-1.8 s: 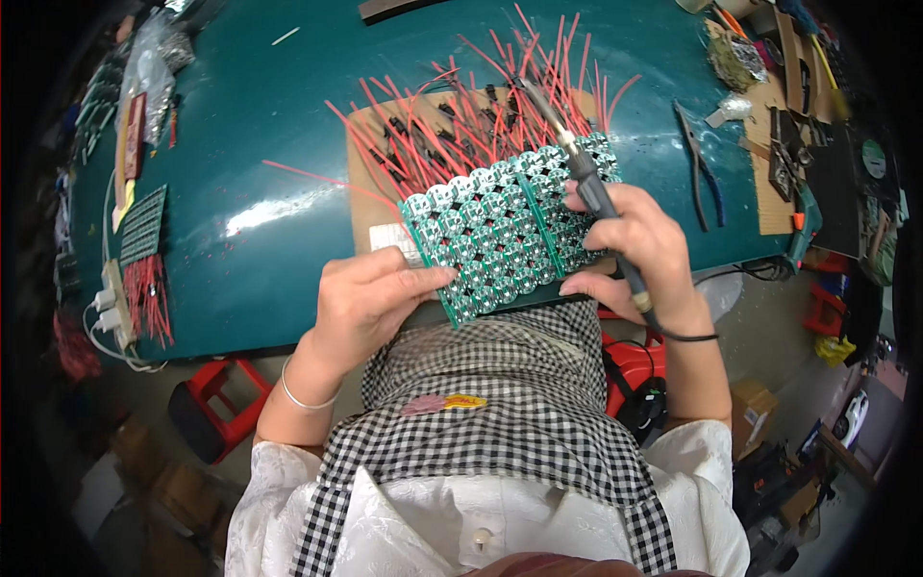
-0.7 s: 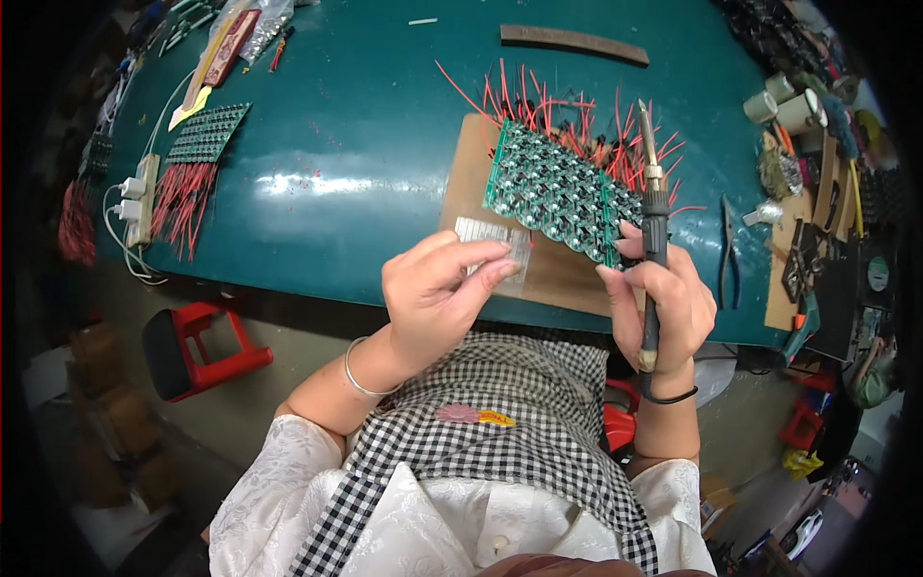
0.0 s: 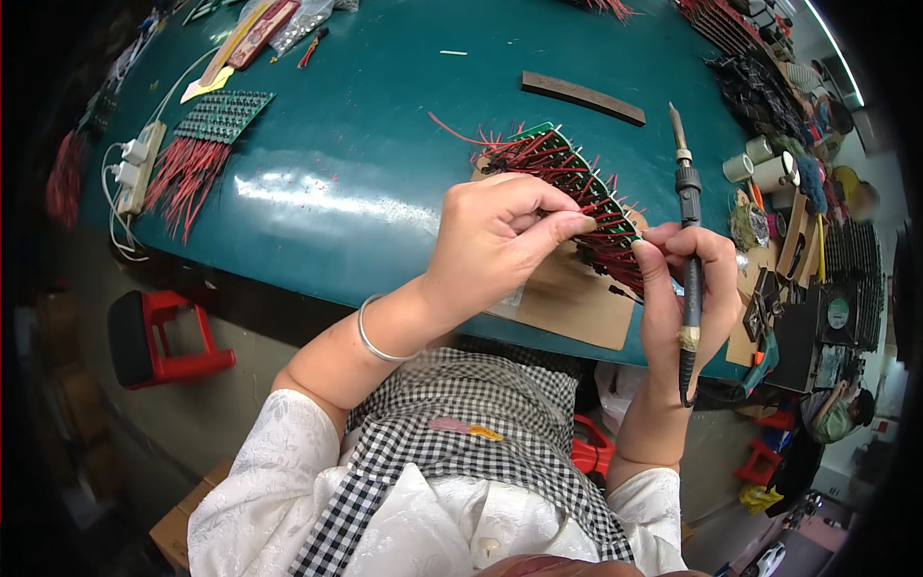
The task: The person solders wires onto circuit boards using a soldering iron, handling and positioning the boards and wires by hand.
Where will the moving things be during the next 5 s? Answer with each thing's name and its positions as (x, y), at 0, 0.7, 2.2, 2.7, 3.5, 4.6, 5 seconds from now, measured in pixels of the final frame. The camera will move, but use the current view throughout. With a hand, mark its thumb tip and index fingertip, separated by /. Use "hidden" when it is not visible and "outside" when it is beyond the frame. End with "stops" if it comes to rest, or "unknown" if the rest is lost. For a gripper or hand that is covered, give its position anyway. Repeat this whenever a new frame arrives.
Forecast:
green circuit board panel with red and black wires: (580, 185) (565, 187) (558, 238) (550, 247) (534, 171) (560, 254) (557, 254)
soldering iron: (689, 209) hidden (643, 244) (626, 265) (601, 187) (522, 299) (526, 309)
left hand: (577, 215)/(572, 205) (567, 218)/(557, 221) (540, 255)/(538, 247) (540, 287)/(536, 282) (534, 209)/(542, 199) (458, 315)/(467, 294) (482, 313)/(487, 304)

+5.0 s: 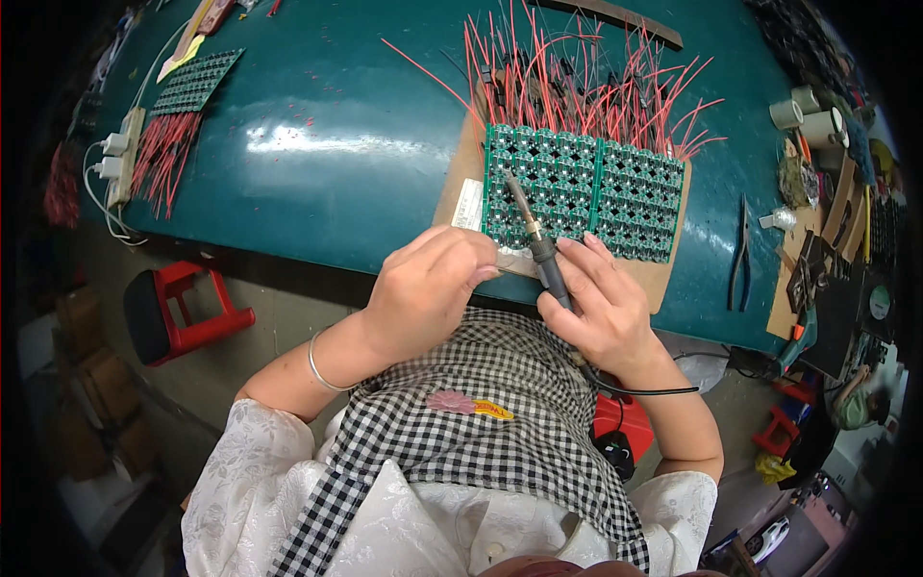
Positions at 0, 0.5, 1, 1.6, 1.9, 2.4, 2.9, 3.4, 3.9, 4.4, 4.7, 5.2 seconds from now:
green circuit board panel with red and black wires: (583, 195) (583, 195) (583, 195) (583, 195) (583, 195) (583, 195) (583, 195) (583, 195) (583, 193) (559, 213) (545, 216) (547, 215)
soldering iron: (545, 260) (624, 283) (623, 333) (608, 316) (604, 309) (650, 325) (730, 285) (731, 265) (727, 249) (715, 272) (689, 285) (691, 291)
short piece of solder wire: hidden hidden (529, 255) (531, 253) (535, 248) (534, 254) (489, 255) (441, 256) (465, 241) (406, 226) (399, 216) (402, 213)
left hand: (490, 266)/(495, 256) (508, 261)/(515, 254) (513, 257)/(517, 254) (516, 257)/(518, 256) (520, 255)/(521, 254) (515, 258)/(517, 257) (504, 273)/(508, 269) (455, 240)/(453, 235) (470, 243)/(468, 220) (433, 233)/(429, 208) (419, 222)/(416, 198) (421, 219)/(416, 199)
right hand: (554, 305)/(553, 295) (595, 345)/(599, 327) (626, 357)/(638, 331) (614, 338)/(625, 314) (610, 338)/(619, 314) (657, 356)/(666, 326) (715, 349)/(728, 295) (682, 271)/(712, 259) (673, 261)/(708, 247) (642, 293)/(687, 282) (622, 302)/(657, 298) (617, 301)/(655, 301)

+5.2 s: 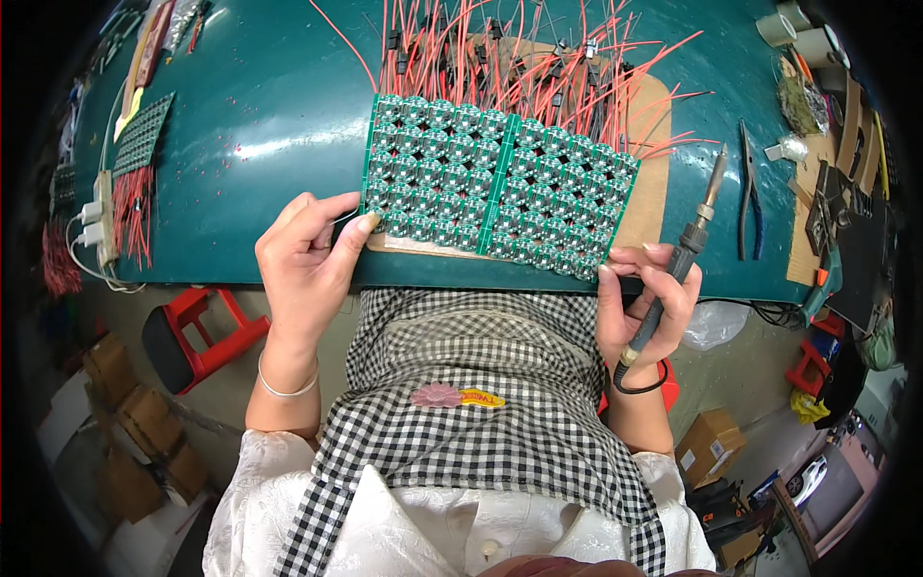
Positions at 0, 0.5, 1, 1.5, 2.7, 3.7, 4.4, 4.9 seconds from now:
green circuit board panel with red and black wires: (499, 185) (493, 185) (491, 188) (495, 190) (490, 189) (491, 193) (482, 195) (270, 154)
soldering iron: (688, 248) (675, 256) (662, 264) (687, 247) (679, 244) (690, 214) (770, 245) (688, 16)
short piece of solder wire: (345, 216) (340, 217) (340, 216) hidden hidden hidden (496, 255) hidden
left hand: (366, 217)/(356, 198) (361, 217)/(350, 199) (355, 217)/(348, 200) (361, 220)/(353, 203) (358, 220)/(347, 202) (357, 229)/(346, 214) (484, 250)/(521, 128) (215, 139)/(263, 98)
right hand: (603, 267)/(643, 266) (598, 267)/(628, 277) (595, 272)/(617, 281) (606, 273)/(644, 268) (596, 266)/(637, 262) (607, 251)/(648, 228) (578, 289)/(704, 298) (504, 140)/(548, 108)

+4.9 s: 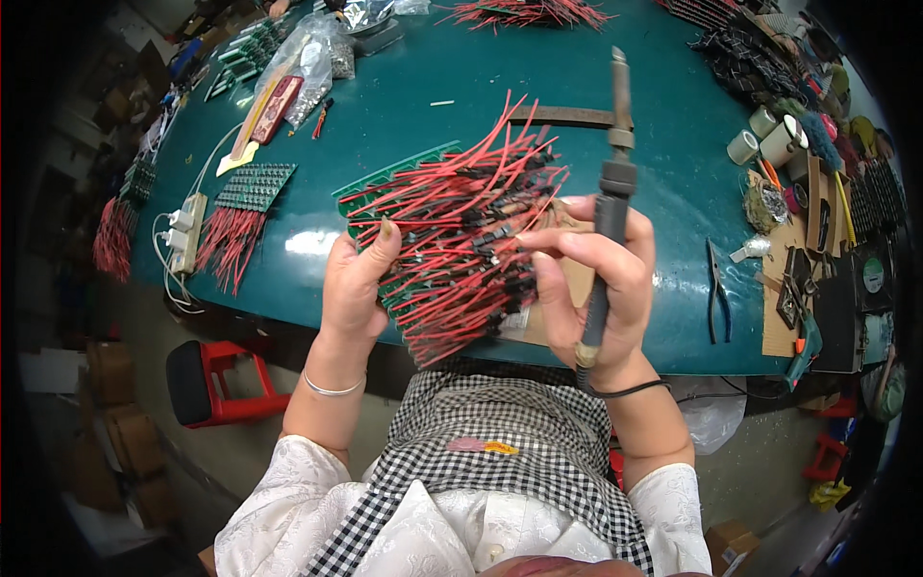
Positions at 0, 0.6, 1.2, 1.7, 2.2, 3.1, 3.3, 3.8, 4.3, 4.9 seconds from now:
green circuit board panel with red and black wires: (425, 238) (445, 259) (450, 257) (452, 255) (461, 255) (472, 261) (474, 261) (478, 267) (497, 275) (546, 331)
soldering iron: (614, 195) (535, 163) (542, 164) (539, 156) (535, 158) (580, 154) (584, 154) (582, 163) (608, 175) (662, 241)
left hand: (394, 217)/(416, 205) (425, 246)/(451, 225) (432, 248)/(455, 219) (436, 245)/(457, 217) (450, 247)/(464, 225) (466, 268)/(476, 230) (467, 269)/(477, 229) (486, 318)/(491, 242) (506, 367)/(510, 260) (539, 401)/(551, 287)
right hand: (546, 252)/(562, 236) (511, 219)/(500, 189) (521, 226)/(510, 199) (527, 222)/(516, 191) (530, 226)/(511, 190) (541, 233)/(544, 194) (539, 232)/(551, 193) (536, 244)/(551, 206) (550, 259)/(585, 212) (586, 294)/(634, 279)

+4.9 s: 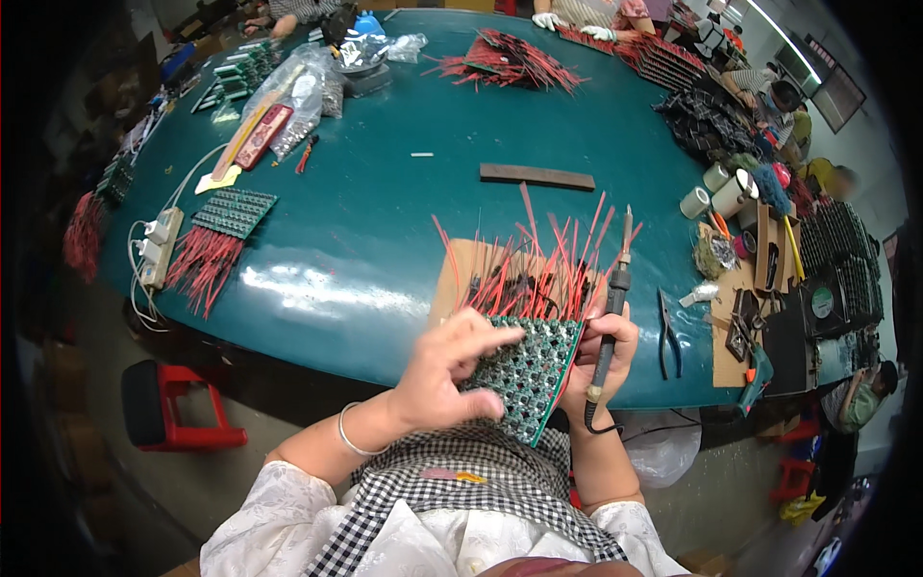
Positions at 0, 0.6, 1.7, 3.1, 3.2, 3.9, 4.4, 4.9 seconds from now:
soldering iron: (617, 288) (628, 300) (607, 302) (585, 326) (588, 329) (594, 333) (594, 333) (612, 399)
left hand: (510, 427)/(518, 328) (533, 360)/(536, 335) (536, 349)/(543, 337) (542, 364)/(562, 330) (511, 356)/(551, 328) (533, 359)/(538, 350) stops
right hand: (548, 336)/(592, 322) (559, 344)/(601, 336) (555, 335)/(580, 324) (565, 363)/(569, 343) (566, 364)/(571, 343) (568, 362)/(574, 345) (566, 368)/(572, 346) (635, 420)/(620, 397)

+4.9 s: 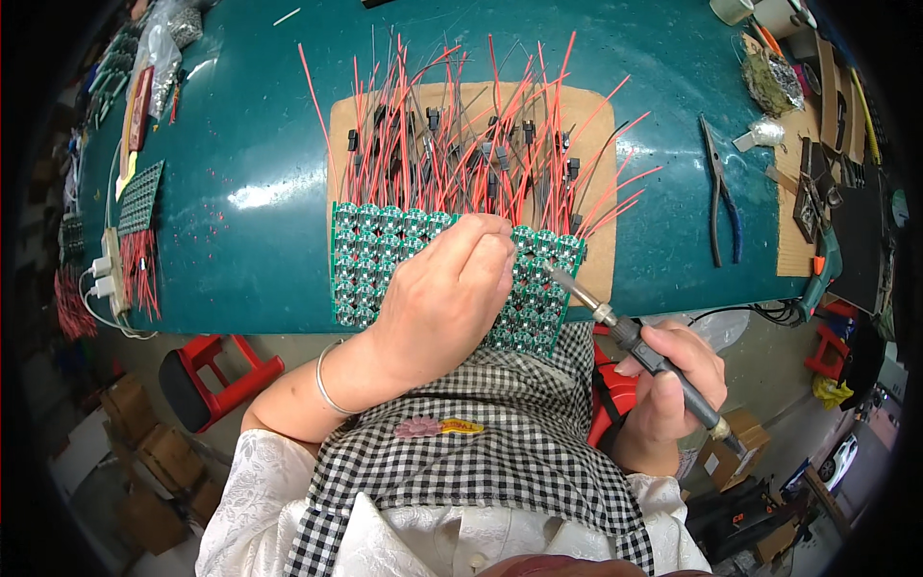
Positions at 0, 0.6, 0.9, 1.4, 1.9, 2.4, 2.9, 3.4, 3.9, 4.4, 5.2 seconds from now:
soldering iron: (632, 336) (610, 318) (607, 321) (666, 334) (685, 298) (648, 283) (649, 279) (647, 275) (652, 276) (662, 284) (661, 285)
left hand: (501, 255)/(505, 247) (503, 254)/(506, 246) (505, 255)/(509, 247) (503, 260)/(504, 252) (383, 286)/(363, 277) (332, 260)/(329, 263) (346, 270)/(338, 281) (346, 269)/(336, 287) (346, 266)/(333, 288) (345, 266)/(332, 290) (352, 269)/(339, 286)
right hand: (665, 384)/(646, 327) (638, 343)/(623, 305) (628, 346)/(623, 308) (712, 381)/(690, 318) (652, 378)/(662, 321) (562, 322)/(607, 304) (572, 316)/(610, 300) (568, 314)/(608, 295) (568, 320)/(616, 300) (570, 330)/(637, 301) (570, 326)/(631, 304)

